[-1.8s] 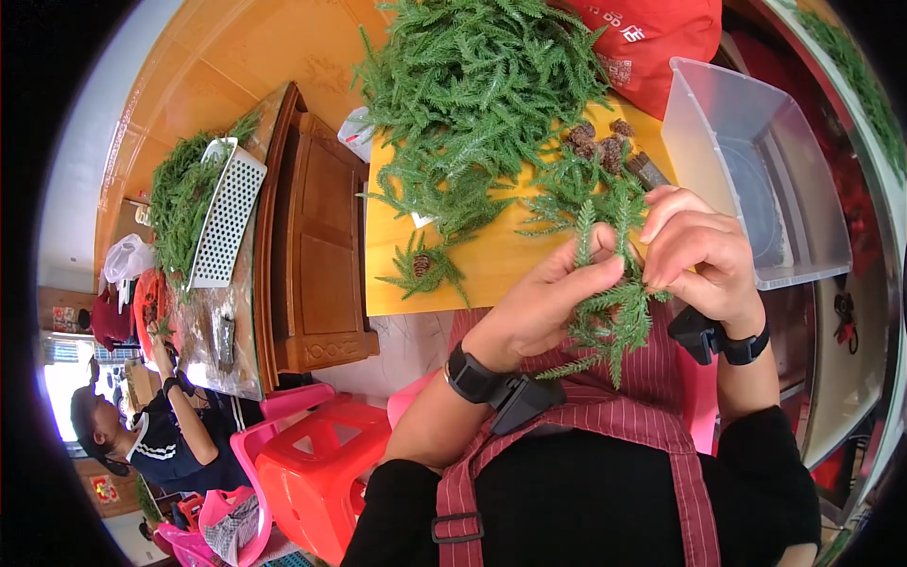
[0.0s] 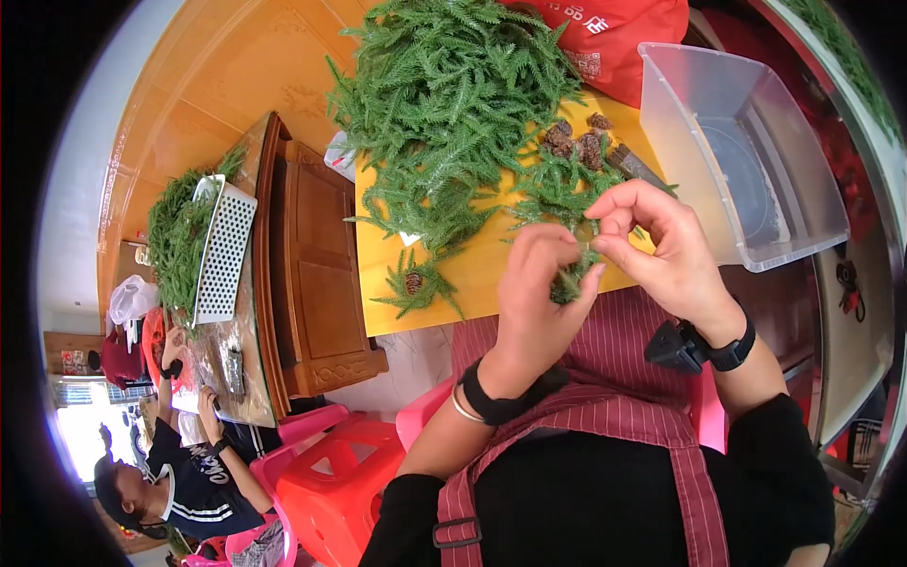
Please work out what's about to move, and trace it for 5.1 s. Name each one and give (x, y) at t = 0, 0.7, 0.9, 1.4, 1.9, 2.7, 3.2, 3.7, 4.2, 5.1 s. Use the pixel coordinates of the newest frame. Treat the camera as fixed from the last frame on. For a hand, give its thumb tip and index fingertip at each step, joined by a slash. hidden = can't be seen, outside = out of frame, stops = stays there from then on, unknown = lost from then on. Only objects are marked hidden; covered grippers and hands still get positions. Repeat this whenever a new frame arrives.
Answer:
green fir sprig ornament with pine cone: (572, 275) (580, 305) (576, 298) (568, 288) (576, 305) stops
left hand: (597, 278)/(574, 257) (601, 323)/(583, 280) (601, 313)/(584, 273) (587, 295)/(560, 265) (601, 322)/(576, 288) (604, 327)/(580, 288) (592, 303)/(583, 289) (605, 331)/(591, 292) (603, 318)/(576, 288) (596, 323)/(574, 283)
right hand: (604, 250)/(597, 224) (618, 301)/(618, 281) (615, 290)/(624, 273) (612, 283)/(610, 248) (623, 305)/(625, 286) (631, 316)/(634, 291) (625, 294)/(633, 282) (638, 302)/(654, 285) (634, 307)/(641, 269) (637, 302)/(648, 275)

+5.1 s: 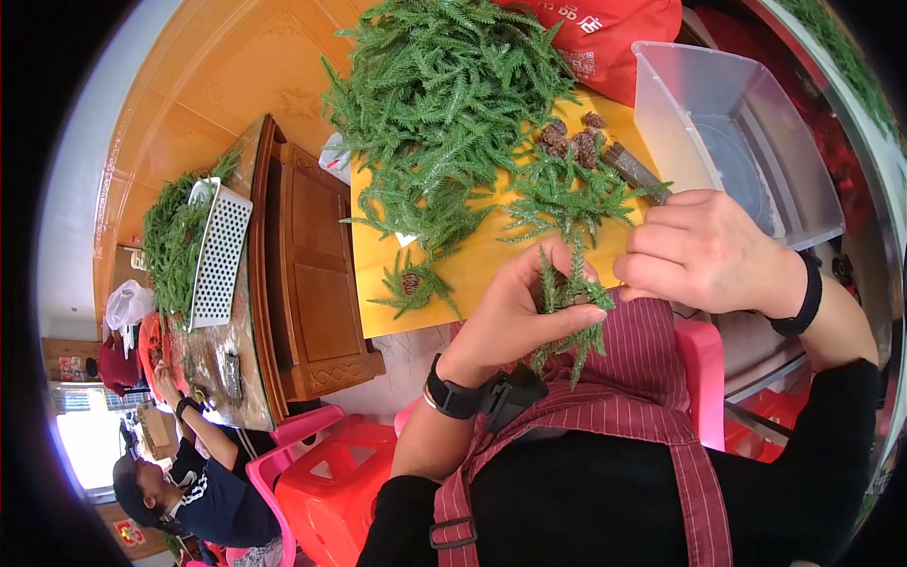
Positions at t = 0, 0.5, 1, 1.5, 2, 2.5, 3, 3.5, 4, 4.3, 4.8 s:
green fir sprig ornament with pine cone: (577, 298) (569, 290) (570, 296) (573, 296) (572, 293) (569, 287) (578, 296) (586, 305) (578, 285) stops
left hand: (594, 317)/(571, 277) (595, 301)/(570, 279) (593, 305)/(557, 277) (595, 316)/(566, 281) (597, 313)/(565, 279) (596, 288)/(573, 279) (598, 306)/(575, 270) (602, 318)/(593, 275) (602, 296)/(581, 265) (591, 283)/(557, 260) (595, 286)/(559, 263)
right hand: (635, 295)/(645, 267) (635, 278)/(652, 267) (638, 279)/(640, 260) (638, 277)/(640, 265) (630, 284)/(647, 266) (634, 266)/(636, 245) (622, 278)/(616, 270) (628, 290)/(622, 278) (618, 255)/(613, 252) (614, 252)/(604, 240) (606, 247)/(601, 248)

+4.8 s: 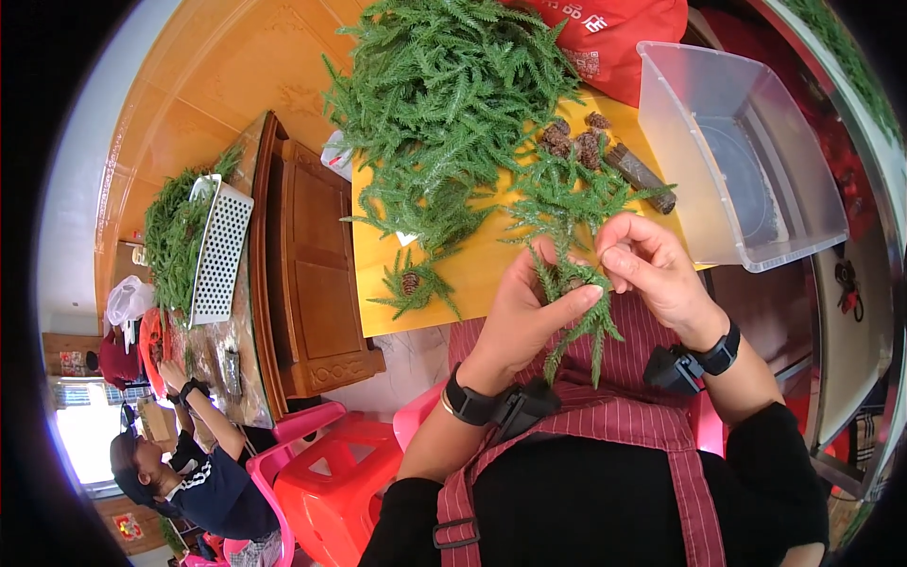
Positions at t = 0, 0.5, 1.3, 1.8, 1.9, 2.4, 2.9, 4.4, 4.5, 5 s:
green fir sprig ornament with pine cone: (577, 286) (542, 279) (539, 285) (542, 281) (544, 281) (543, 286) (552, 324) (398, 265) (402, 260) (388, 257)
large pile of green fir sprigs: (444, 101) (444, 101) (444, 101) (444, 101) (444, 101) (444, 101) (444, 101) (444, 101) (444, 101) (425, 97)
left hand: (595, 292)/(560, 268) (550, 285)/(537, 253) (546, 292)/(537, 247) (555, 302)/(524, 238) (555, 302)/(529, 242) (556, 305)/(529, 250) (577, 323)/(563, 301) (397, 242)/(399, 236) (403, 235)/(397, 230) (500, 261)/(478, 231)
right hand: (607, 253)/(602, 253) (576, 235)/(572, 239) (576, 240)/(571, 238) (583, 255)/(571, 238) (578, 259)/(569, 239) (581, 260)/(577, 253) (587, 301)/(589, 292) (444, 218)/(404, 177) (443, 214)/(408, 177) (461, 97)/(407, 34)

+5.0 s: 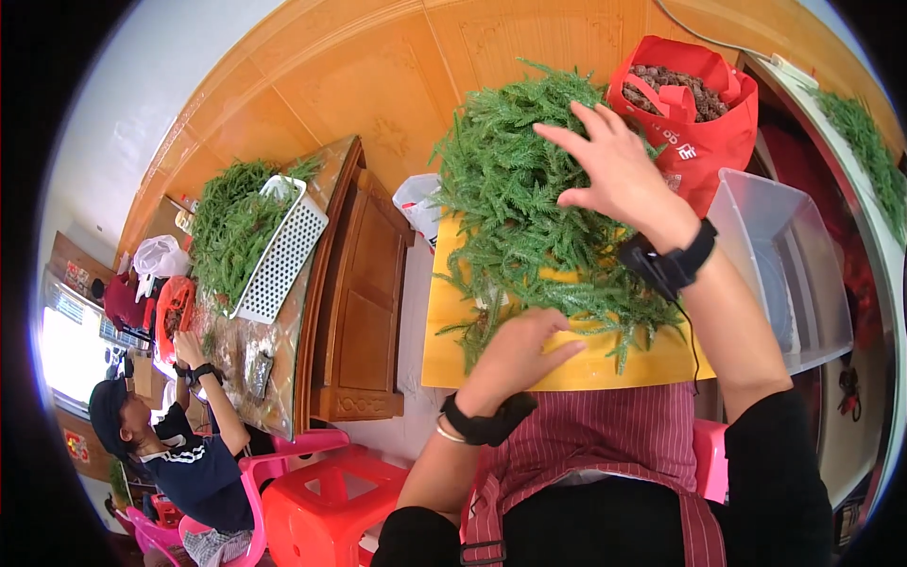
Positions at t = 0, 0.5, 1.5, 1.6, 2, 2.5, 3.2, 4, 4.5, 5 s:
small brown pine cone: hidden hidden hidden hidden hidden hidden (664, 254) (604, 341) (640, 274) hidden
left hand: (572, 344)/(556, 315) (592, 299)/(566, 273) (570, 287)/(547, 275) (544, 281)/(523, 280) (486, 254)/(465, 264) (554, 323)/(563, 314) (607, 356)/(613, 345) (589, 323)/(599, 315) (661, 268)/(659, 265) (661, 268)/(655, 271)
right hand: (572, 196)/(545, 128) (556, 224)/(515, 152) (550, 209)/(516, 139) (549, 213)/(520, 144) (636, 285)/(630, 246) (661, 294)/(656, 276) (660, 263)/(662, 254) (684, 285)/(691, 261) (683, 294)/(690, 268) (678, 300)/(685, 273)

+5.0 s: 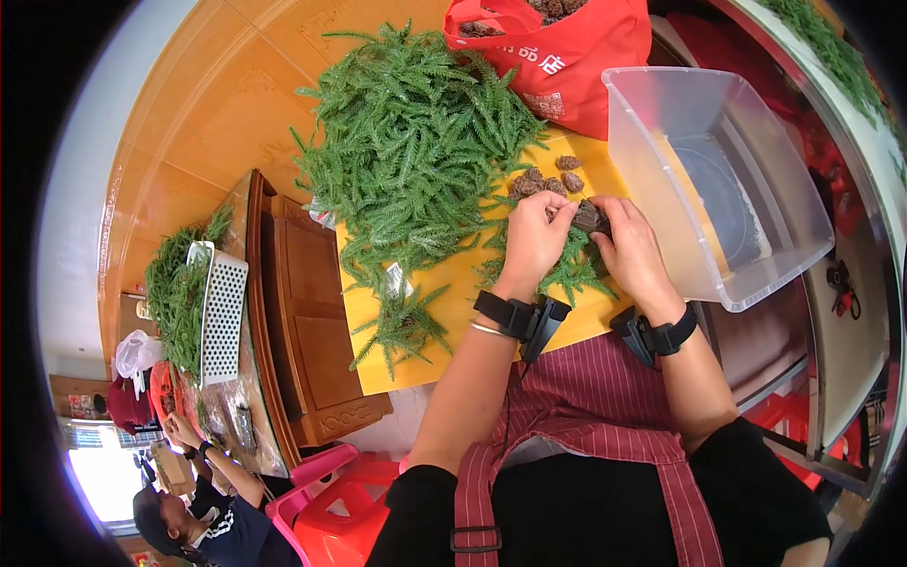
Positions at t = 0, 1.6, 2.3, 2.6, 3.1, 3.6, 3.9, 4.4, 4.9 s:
wrapped bundle of dark wires: (592, 220) (603, 238) stops
small brown pine cone: hidden (517, 294) (534, 303) (540, 306) (527, 310) (524, 313) (517, 316) (527, 323) (528, 324)
thin dark wire: hidden (577, 277) (555, 293) (559, 291) (551, 288) (543, 294) (536, 299) (540, 308) (552, 310)
left hand: (570, 205)/(566, 209) (532, 310)/(506, 262) (550, 323)/(523, 281) (531, 322)/(533, 279) (490, 319)/(526, 282) (507, 325)/(522, 281) (496, 329)/(511, 301) (502, 332)/(507, 311) (506, 320)/(520, 307)
right hand: (602, 235)/(599, 204) (628, 254)/(617, 241) (577, 290)/(581, 278) (579, 285)/(581, 276) (562, 286)/(559, 278) (556, 292)/(561, 288) (550, 300)/(555, 296) (550, 304)/(556, 301) (556, 314)/(558, 310)

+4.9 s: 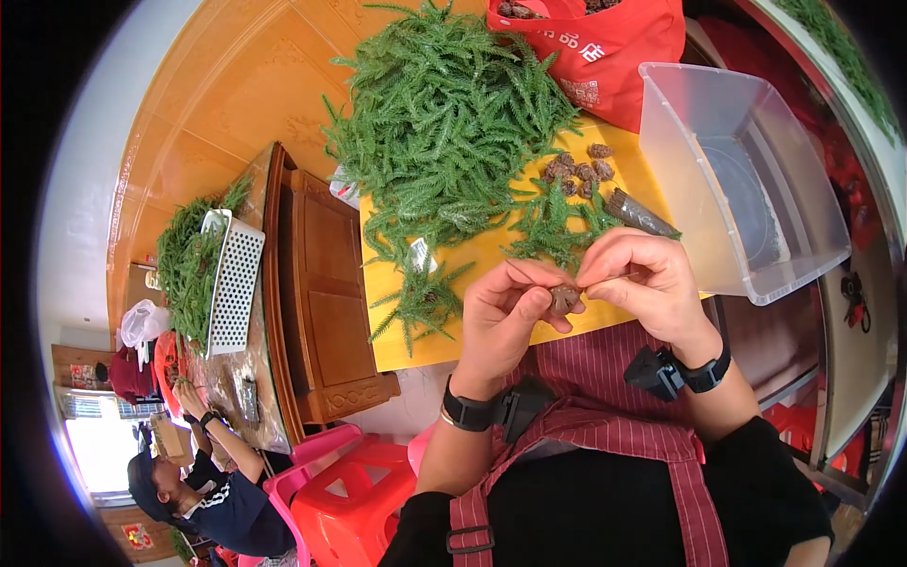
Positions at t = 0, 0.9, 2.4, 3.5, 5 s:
small brown pine cone: (563, 299) (580, 337) (592, 349) (562, 303) (581, 322)
thin dark wire: (588, 286) (568, 301) (581, 320) (580, 304) hidden
left hand: (542, 294)/(555, 282) (568, 313)/(596, 323) (583, 332)/(610, 330) (544, 295)/(561, 264) (574, 333)/(574, 290)
right hand: (591, 290)/(595, 286) (583, 281)/(567, 281) (577, 291)/(567, 309) (587, 309)/(596, 299) (597, 327)/(606, 316)

